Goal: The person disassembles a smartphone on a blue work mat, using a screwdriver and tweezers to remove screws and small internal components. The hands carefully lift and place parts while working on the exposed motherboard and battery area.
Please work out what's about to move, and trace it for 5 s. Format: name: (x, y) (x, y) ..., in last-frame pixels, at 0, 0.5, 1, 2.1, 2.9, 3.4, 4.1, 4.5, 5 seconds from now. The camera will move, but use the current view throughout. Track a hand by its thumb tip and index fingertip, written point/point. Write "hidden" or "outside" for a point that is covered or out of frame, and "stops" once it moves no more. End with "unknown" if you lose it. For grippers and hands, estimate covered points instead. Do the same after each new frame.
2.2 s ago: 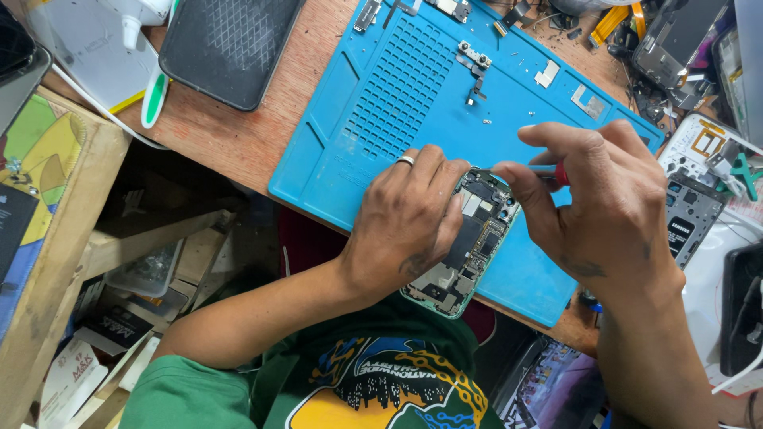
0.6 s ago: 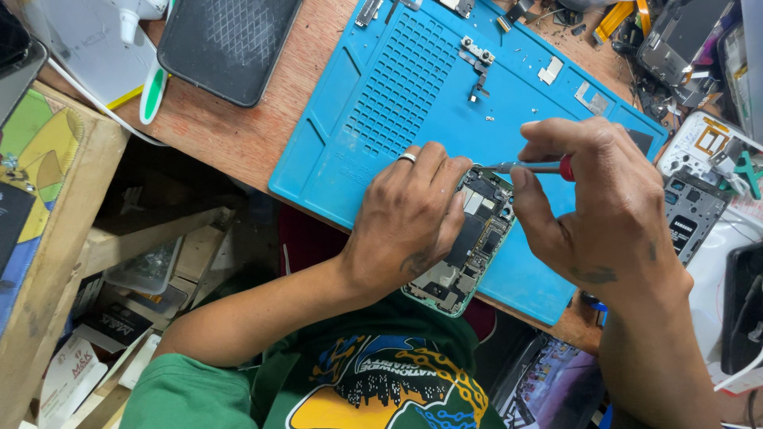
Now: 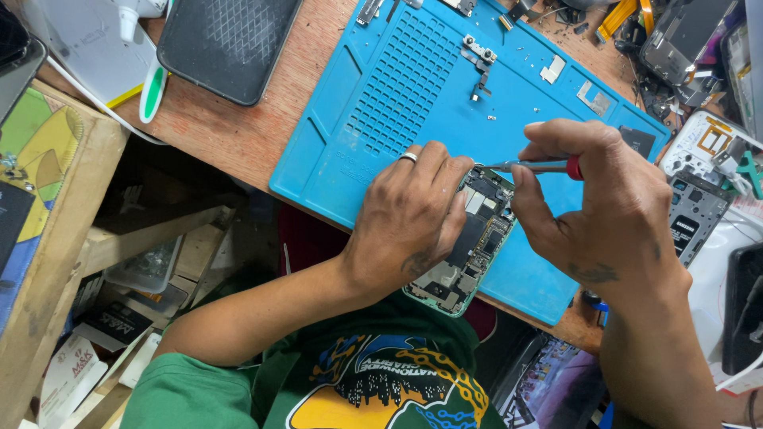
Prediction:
red-capped precision screwdriver: (536, 167) (544, 163) (541, 164) (594, 148) (609, 125) (586, 116) (619, 164) (612, 165) (618, 170)
left hand: (462, 198)/(466, 163) (462, 199)/(467, 163) (462, 199)/(466, 165) (468, 201)/(470, 164) (491, 148)/(480, 145) (485, 147)/(483, 129) (507, 169)/(496, 148) (511, 166)/(499, 153) (508, 164)/(498, 158)
right hand: (515, 165)/(543, 129) (516, 168)/(555, 122) (514, 169)/(551, 121) (561, 148)/(624, 105) (577, 130)/(642, 92) (554, 110)/(619, 85) (601, 168)/(670, 150) (597, 166)/(666, 153) (605, 171)/(673, 157)

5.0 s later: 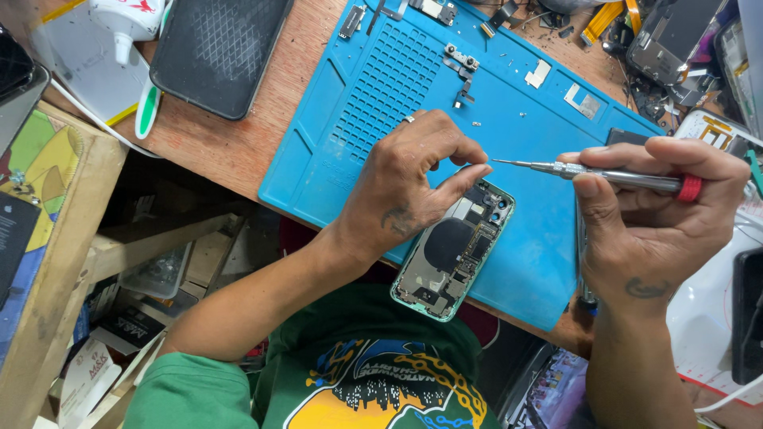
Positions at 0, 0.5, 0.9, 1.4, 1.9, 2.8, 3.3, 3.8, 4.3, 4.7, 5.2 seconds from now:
red-capped precision screwdriver: (600, 175) (599, 183) (594, 181) (593, 181) (596, 183) (590, 184) (589, 185) (587, 187) (593, 190) (613, 179) (567, 226)
right hand: (587, 177)/(654, 161) (584, 180)/(653, 169) (581, 180)/(648, 167) (578, 176)/(646, 167) (586, 184)/(654, 170) (576, 182)/(648, 172) (575, 183)/(647, 172) (574, 185)/(645, 176) (578, 188)/(651, 181) (598, 191)/(655, 182) (555, 242)/(576, 248)

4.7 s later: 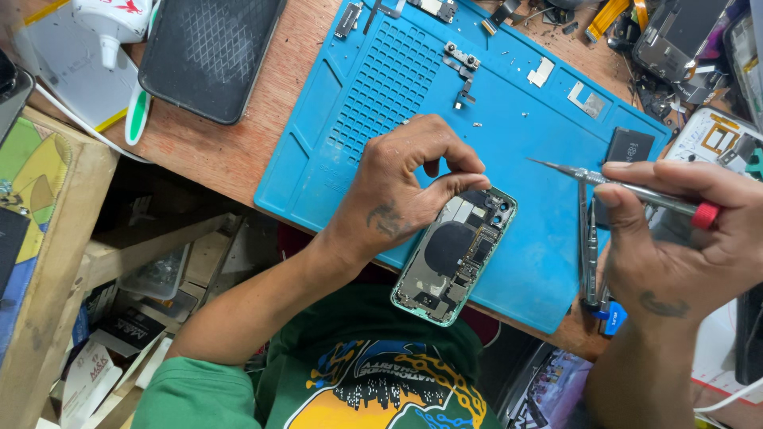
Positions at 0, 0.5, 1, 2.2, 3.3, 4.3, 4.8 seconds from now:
red-capped precision screwdriver: (625, 188) (566, 230) (585, 227) stops
black-capped precision screwdriver: (591, 256) (591, 256) (591, 256) (588, 194) (582, 223) (571, 243) (569, 255)
left hand: (487, 185)/(478, 176) (491, 181)/(481, 173) (488, 178)/(476, 174) (465, 150)/(454, 146) (488, 198)/(475, 181) (488, 190)/(480, 183) (487, 194)/(478, 188)
right hand: (607, 195)/(668, 188) (560, 245)/(582, 252) (584, 241)/(606, 237) (581, 209)/(597, 179) (570, 224)/(603, 222) (588, 266)/(612, 266) (605, 297)/(638, 286)

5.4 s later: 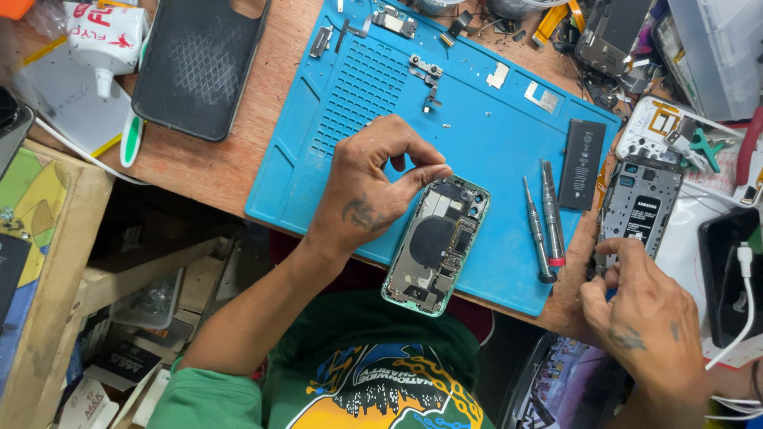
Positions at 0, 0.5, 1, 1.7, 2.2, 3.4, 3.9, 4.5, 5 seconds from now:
blue-capped precision screwdriver: (598, 250) (634, 251) (652, 186) (533, 137) (529, 138) (504, 139) (486, 135) (477, 136) (483, 128)
left hand: (447, 171)/(438, 168) (445, 169)/(436, 166) (453, 177)/(443, 172) (460, 184)/(452, 174) (459, 187)/(451, 177) (430, 156)/(433, 143) (422, 163)/(434, 142) (426, 168)/(434, 152) (427, 172)/(435, 150)
right hand: (591, 280)/(608, 251) (638, 281)/(620, 259) (653, 228)/(697, 189) (531, 201)/(630, 189) (526, 200)/(618, 179) (501, 186)/(575, 158) (487, 182)/(551, 153) (480, 188)/(541, 151) (485, 177)/(549, 147)

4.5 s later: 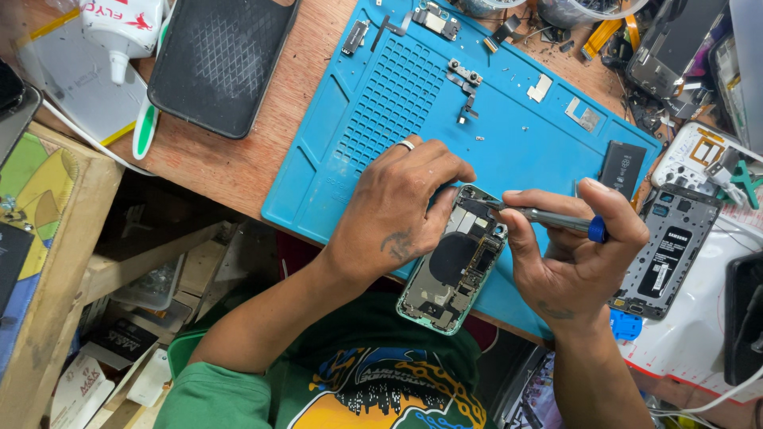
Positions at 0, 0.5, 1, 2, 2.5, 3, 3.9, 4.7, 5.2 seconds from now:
blue-capped precision screwdriver: (552, 218) (559, 209) (556, 207) (543, 204) (515, 191) (518, 188) (521, 189) (557, 193) (560, 192)
left hand: (454, 194)/(466, 179) (455, 199)/(466, 177) (455, 199)/(466, 177) (454, 201)/(465, 179) (453, 201)/(464, 179) (452, 201)/(462, 176) (451, 198)/(463, 176) (469, 200)/(463, 181) (467, 198)/(460, 177)
right hand: (508, 218)/(584, 194) (515, 208)/(594, 191) (513, 206)/(588, 187) (502, 204)/(571, 172) (487, 198)/(527, 151) (488, 192)/(538, 150) (488, 190)/(538, 154) (528, 205)/(613, 166) (531, 199)/(620, 160)

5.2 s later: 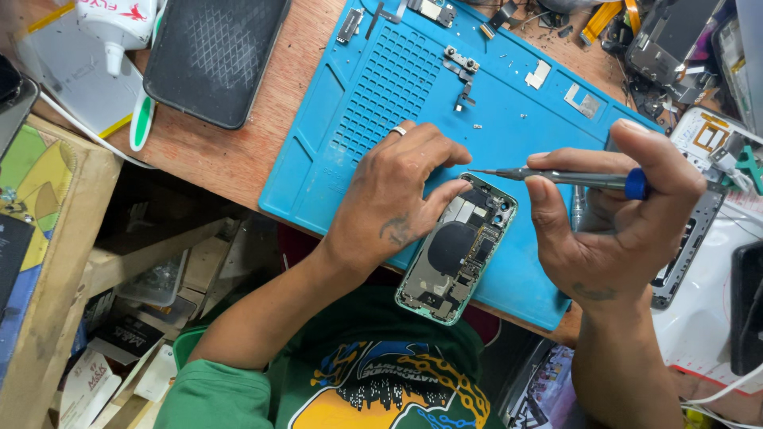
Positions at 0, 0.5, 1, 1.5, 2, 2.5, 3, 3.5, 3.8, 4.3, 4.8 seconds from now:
blue-capped precision screwdriver: (563, 178) (572, 166) (583, 176) (563, 200) (555, 199) (558, 188) (556, 208) (506, 226) (598, 195) (532, 209) (540, 211)
left hand: (468, 185)/(460, 164) (456, 163)/(453, 156) (450, 163)/(452, 148) (464, 199)/(459, 170) (460, 201)/(451, 174) stops
right hand: (532, 185)/(624, 143) (537, 171)/(628, 137) (561, 181)/(629, 170) (526, 198)/(594, 181) (518, 194)/(581, 174) (528, 185)/(586, 162) (520, 200)/(559, 170) (501, 224)/(516, 208) (571, 195)/(617, 188) (529, 221)/(542, 218) (579, 245)/(595, 235)

